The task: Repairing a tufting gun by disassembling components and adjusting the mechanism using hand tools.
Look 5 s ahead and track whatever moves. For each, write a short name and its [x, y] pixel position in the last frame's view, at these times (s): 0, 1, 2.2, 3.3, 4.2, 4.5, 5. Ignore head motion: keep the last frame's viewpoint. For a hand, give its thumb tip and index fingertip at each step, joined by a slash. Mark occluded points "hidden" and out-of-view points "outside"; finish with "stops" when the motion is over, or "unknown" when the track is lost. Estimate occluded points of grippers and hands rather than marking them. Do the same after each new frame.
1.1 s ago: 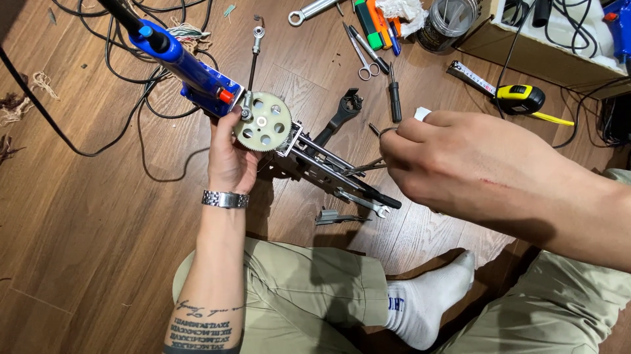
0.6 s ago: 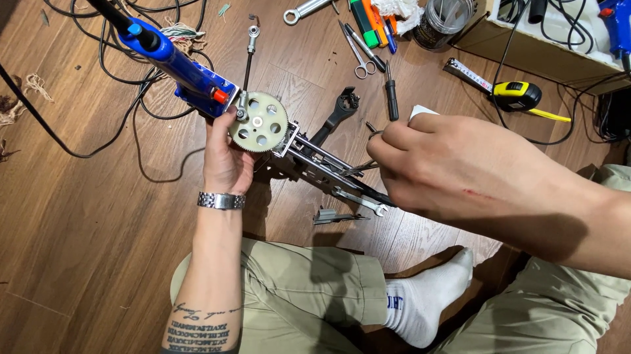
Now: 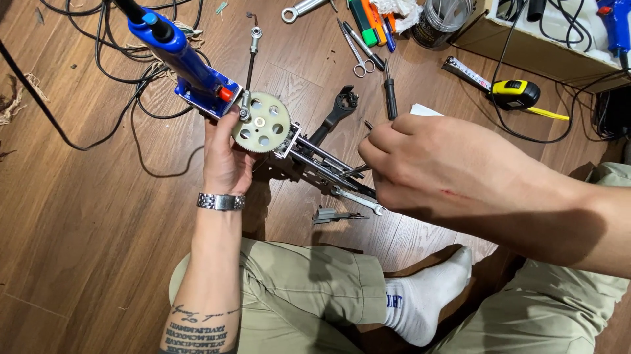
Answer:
blue tufting gun with gear: [248, 119] [258, 122] [257, 123] [224, 131] [224, 132] [225, 133] [219, 132]
long steel forceps: [363, 168] [363, 168] [363, 168] [382, 257] [369, 247] [369, 247] [359, 260]
left hand: [236, 113]/[232, 96] [247, 119]/[233, 97] [245, 118]/[238, 101] [203, 125]/[215, 116] [202, 125]/[215, 115] [204, 126]/[214, 118] [197, 127]/[211, 120]
right hand: [395, 178]/[410, 177] [392, 176]/[410, 173] [445, 184]/[433, 169] [383, 299]/[389, 300] [362, 290]/[391, 278] [365, 291]/[392, 279] [353, 303]/[384, 295]

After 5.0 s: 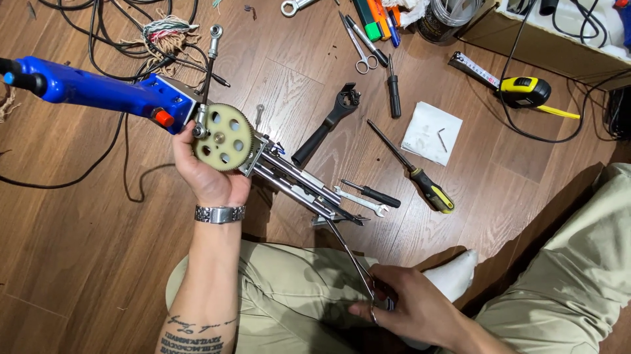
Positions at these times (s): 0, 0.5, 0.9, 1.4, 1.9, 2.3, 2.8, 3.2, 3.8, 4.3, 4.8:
blue tufting gun with gear: [212, 134] [217, 129] [215, 125] [218, 124] [217, 124] [218, 123] [215, 127] [210, 131] [207, 134] [207, 135] [213, 134]
long steel forceps: [356, 267] [342, 263] [370, 249] [381, 245] [355, 231] [357, 220] [355, 229] [348, 242] stops
left hand: [189, 129]/[204, 121] [193, 126]/[210, 112] [191, 123]/[209, 108] [195, 121]/[212, 108] [192, 125]/[211, 110] [193, 122]/[197, 122] [191, 129]/[205, 111] [182, 136]/[200, 116] [178, 141]/[194, 118] [175, 141]/[190, 117] [180, 137]/[201, 114]
right hand: [350, 309]/[382, 300] [337, 301]/[335, 298] [378, 282]/[378, 297] [381, 275]/[396, 287] [360, 261]/[353, 281] [365, 242]/[361, 275] [352, 251]/[350, 278] [337, 270]/[341, 281] [342, 271]/[337, 285] [351, 271]/[348, 297] [351, 271]/[352, 293]

